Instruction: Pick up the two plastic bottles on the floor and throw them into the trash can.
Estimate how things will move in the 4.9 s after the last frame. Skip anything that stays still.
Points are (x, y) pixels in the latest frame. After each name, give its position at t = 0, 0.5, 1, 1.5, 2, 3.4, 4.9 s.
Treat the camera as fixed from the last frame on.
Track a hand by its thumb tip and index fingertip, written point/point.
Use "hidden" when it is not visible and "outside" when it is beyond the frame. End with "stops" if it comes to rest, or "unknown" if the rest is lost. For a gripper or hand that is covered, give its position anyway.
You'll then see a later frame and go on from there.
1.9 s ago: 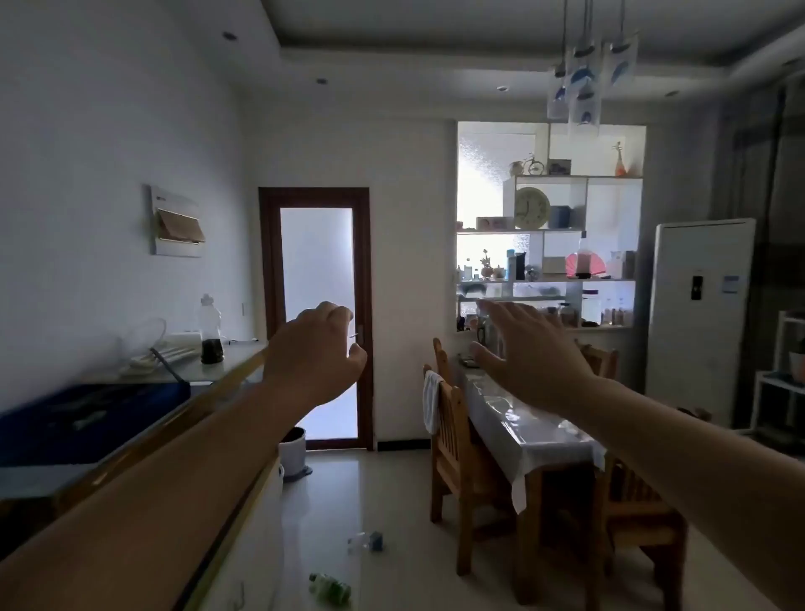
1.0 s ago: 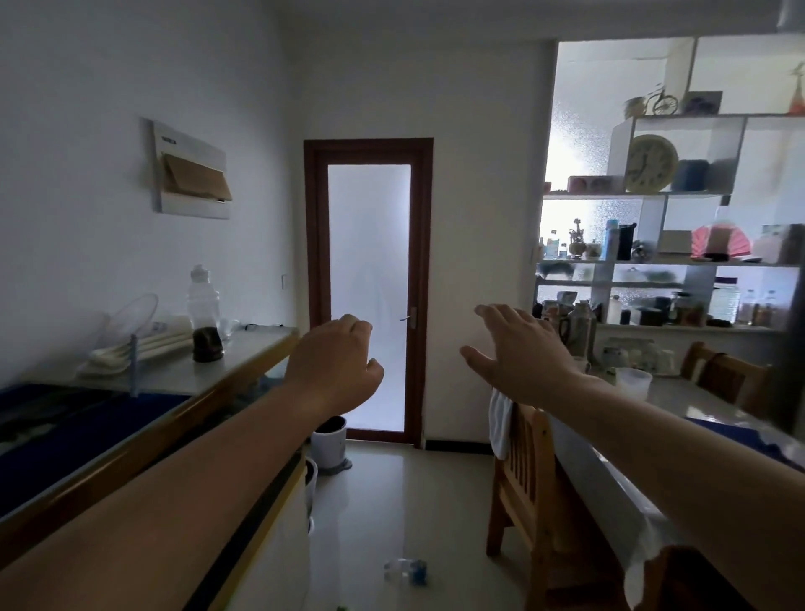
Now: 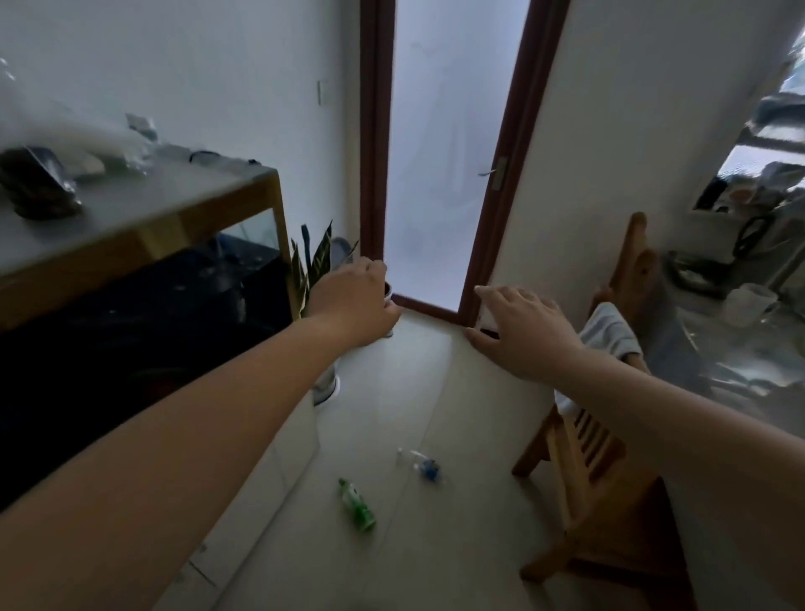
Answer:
green tea plastic bottle: (357, 506) (357, 506) (357, 506) (357, 506) (358, 504) (390, 276) (398, 173)
clear bottle with blue label: (423, 465) (423, 465) (423, 465) (423, 465) (422, 462) (445, 275) (438, 171)
left hand: (393, 294)/(382, 270) (373, 289)/(365, 282) (360, 370)/(348, 369) (363, 470)/(353, 462) (369, 483)/(344, 491) (398, 267)/(374, 257) (405, 165)/(388, 160)
right hand: (464, 325)/(476, 281) (418, 304)/(425, 282) (411, 376)/(415, 362) (414, 445)/(420, 432) (423, 468)/(425, 451) (447, 273)/(451, 262) (438, 173)/(442, 166)

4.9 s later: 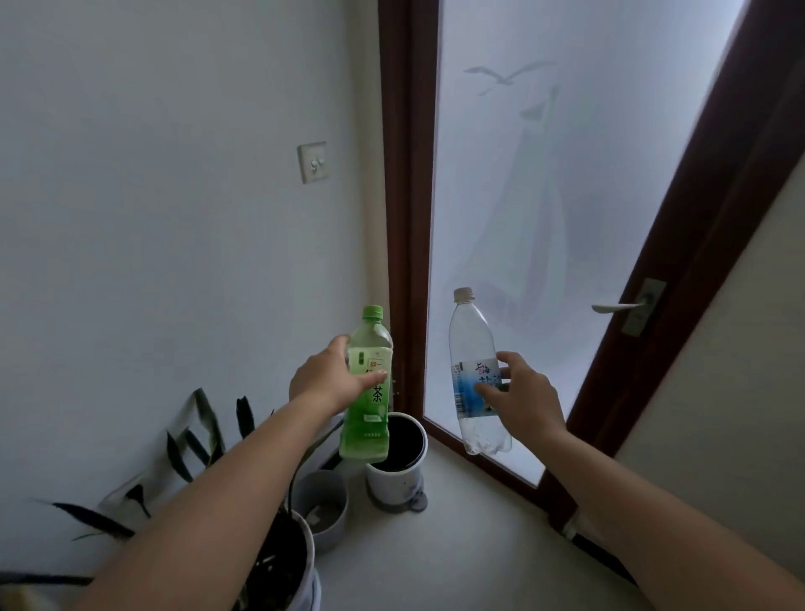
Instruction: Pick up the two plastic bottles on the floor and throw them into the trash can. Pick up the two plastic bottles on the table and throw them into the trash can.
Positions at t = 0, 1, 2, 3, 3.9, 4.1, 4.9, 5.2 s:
green tea plastic bottle: (369, 385) (386, 376) (402, 436) (387, 431) stops
clear bottle with blue label: (477, 375) (424, 343) (418, 410) (391, 427) hidden hidden hidden hidden
left hand: (387, 368)/(355, 342) (390, 349)/(375, 362) (397, 411)/(389, 428) (390, 430)/(383, 433) (301, 273)/(276, 253) (273, 241)/(243, 214) unknown
right hand: (475, 384)/(491, 358) (426, 347)/(427, 336) (415, 409)/(416, 404) (407, 415)/(403, 413) (342, 256)/(331, 244) (318, 224)/(306, 208) outside outside

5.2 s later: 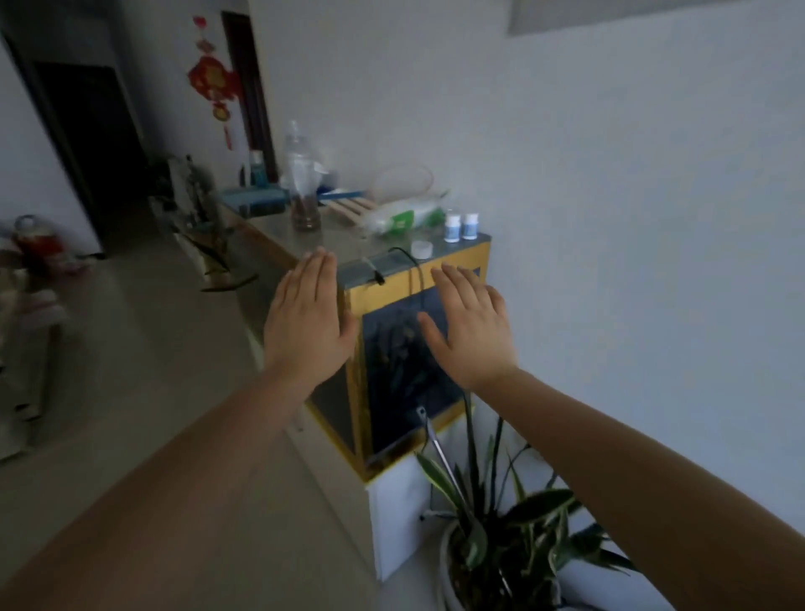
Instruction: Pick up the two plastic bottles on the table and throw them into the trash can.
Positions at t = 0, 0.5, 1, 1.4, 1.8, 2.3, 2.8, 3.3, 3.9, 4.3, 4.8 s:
left hand: (348, 309)/(327, 251) (689, 333)/(687, 271) outside unknown
right hand: (423, 311)/(438, 268) outside outside unknown

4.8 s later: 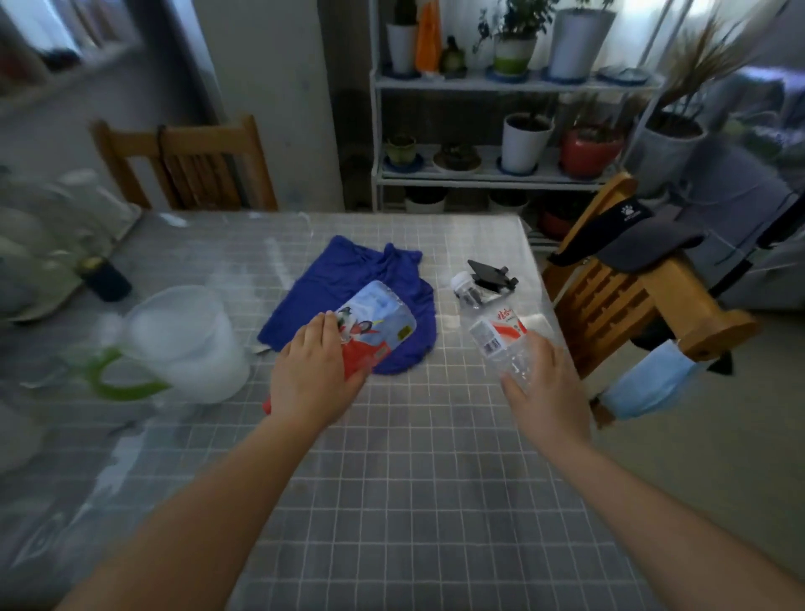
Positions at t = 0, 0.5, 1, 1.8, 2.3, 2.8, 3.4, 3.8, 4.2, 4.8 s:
red and blue labeled bottle with red cap: (352, 343) outside hidden hidden hidden hidden hidden hidden hidden hidden
clear bottle with red and white label: (499, 335) (175, 281) hidden hidden hidden hidden hidden hidden hidden hidden
left hand: (373, 359)/(328, 311) outside unknown
right hand: (501, 374)/(528, 332) (157, 351)/(202, 272) unknown

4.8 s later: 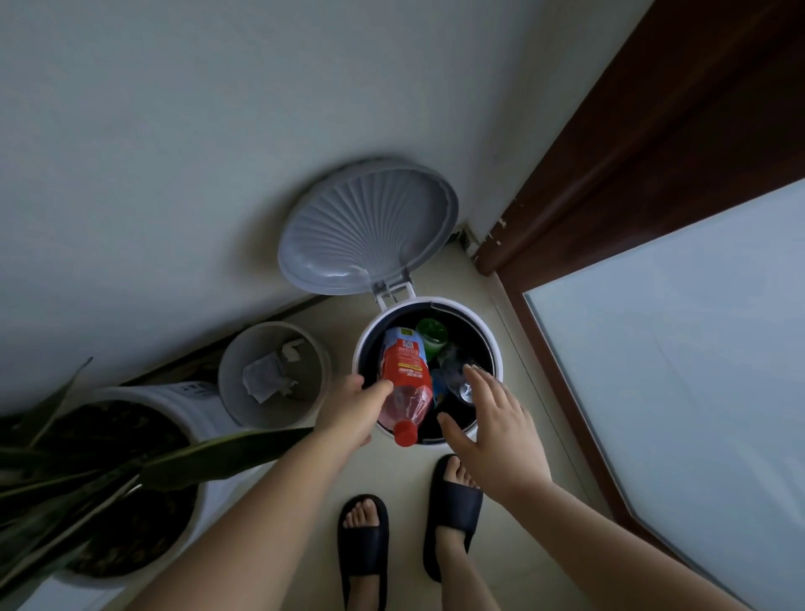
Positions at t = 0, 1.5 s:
left hand: (388, 377)/(370, 376) (373, 369)/(330, 294)
right hand: (439, 411)/(465, 358) (450, 339)/(430, 257)

